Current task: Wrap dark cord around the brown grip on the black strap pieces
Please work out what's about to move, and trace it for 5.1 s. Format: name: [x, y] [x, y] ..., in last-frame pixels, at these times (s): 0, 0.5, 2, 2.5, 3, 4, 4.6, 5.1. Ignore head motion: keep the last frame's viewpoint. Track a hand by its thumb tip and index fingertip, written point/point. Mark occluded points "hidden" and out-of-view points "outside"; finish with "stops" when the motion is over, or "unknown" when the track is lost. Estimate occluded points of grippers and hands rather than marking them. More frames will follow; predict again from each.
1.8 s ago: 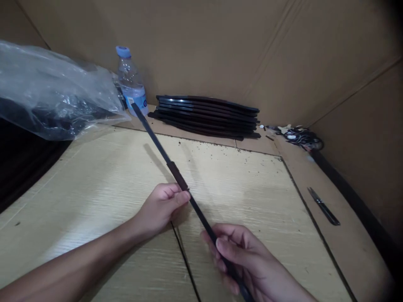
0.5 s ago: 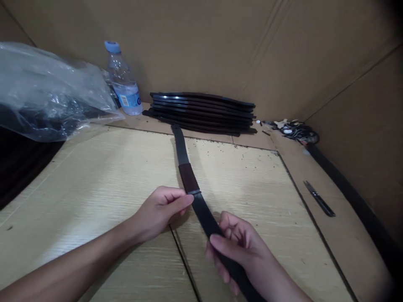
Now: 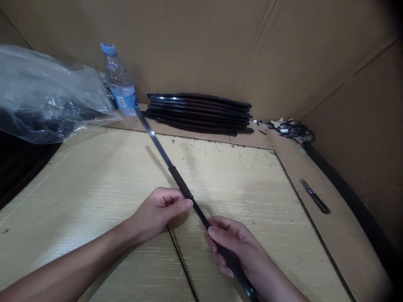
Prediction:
left hand: [192, 200]/[177, 217] [191, 201]/[178, 219] [191, 202]/[176, 219] [191, 202]/[175, 220] [193, 209]/[174, 220] [194, 210]/[197, 219] [190, 201]/[177, 217] [190, 199]/[177, 219]
right hand: [207, 226]/[209, 235] [206, 231]/[218, 237] [214, 221]/[214, 233] [210, 224]/[213, 232] [209, 230]/[206, 223] [199, 251]/[201, 219] [203, 240]/[203, 233] [212, 220]/[206, 225]

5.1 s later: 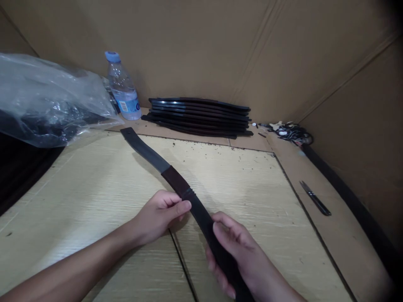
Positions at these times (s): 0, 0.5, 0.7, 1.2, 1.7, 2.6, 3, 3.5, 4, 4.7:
left hand: [191, 202]/[178, 221] [191, 199]/[179, 219] [191, 201]/[178, 220] [192, 205]/[179, 223] [194, 207]/[180, 225] [192, 202]/[178, 221] [194, 207]/[180, 220] [193, 207]/[184, 222] [195, 208]/[186, 224] [195, 209]/[184, 228]
right hand: [213, 222]/[207, 227] [214, 223]/[209, 238] [213, 229]/[205, 239] [208, 245]/[205, 236] [203, 256]/[213, 245] [212, 223]/[222, 239] [209, 229]/[209, 229] [206, 240]/[201, 239] [200, 250]/[202, 245] [205, 236]/[216, 239]

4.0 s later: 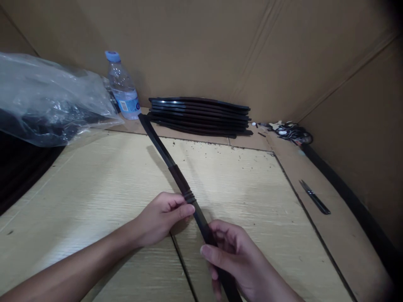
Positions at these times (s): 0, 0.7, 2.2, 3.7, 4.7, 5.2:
right hand: [200, 248]/[202, 243] [204, 234]/[215, 237] [209, 242]/[212, 239] [211, 222]/[212, 230] [202, 246]/[200, 242] [211, 227]/[216, 233]

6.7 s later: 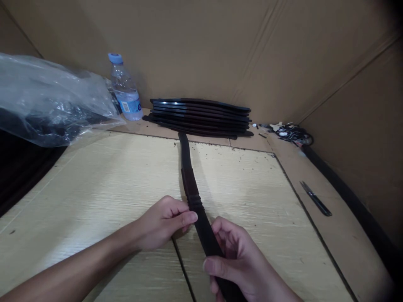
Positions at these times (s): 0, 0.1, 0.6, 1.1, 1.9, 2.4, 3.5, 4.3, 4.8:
right hand: [200, 264]/[211, 246] [200, 264]/[213, 246] [200, 255]/[215, 243] [213, 221]/[214, 232] [205, 240]/[205, 232] [211, 228]/[207, 236] [207, 243]/[199, 232] [204, 248]/[201, 234] [198, 261]/[200, 235]

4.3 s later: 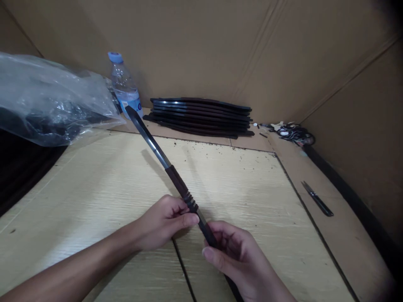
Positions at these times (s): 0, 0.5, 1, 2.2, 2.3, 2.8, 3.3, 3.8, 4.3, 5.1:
right hand: [204, 248]/[201, 234] [198, 261]/[200, 235] [196, 254]/[204, 235] [201, 249]/[204, 243] [201, 251]/[206, 241] [211, 227]/[217, 236] [212, 229]/[217, 243] [208, 233]/[213, 236] [210, 230]/[206, 228] [202, 245]/[202, 231]

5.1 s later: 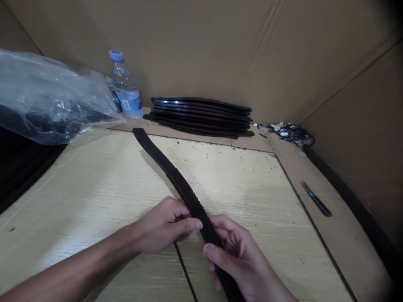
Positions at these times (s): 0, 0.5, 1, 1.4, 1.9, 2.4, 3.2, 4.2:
left hand: [202, 224]/[198, 240] [202, 222]/[198, 242] [201, 220]/[187, 238] [202, 222]/[196, 239] [204, 226]/[204, 239] [203, 225]/[197, 238] [202, 222]/[187, 238] [203, 224]/[195, 245]
right hand: [203, 244]/[203, 230] [215, 227]/[213, 231] [217, 228]/[211, 234] [212, 233]/[205, 229] [212, 233]/[205, 226] [209, 238]/[206, 224] [202, 248]/[201, 224] [210, 235]/[214, 233]

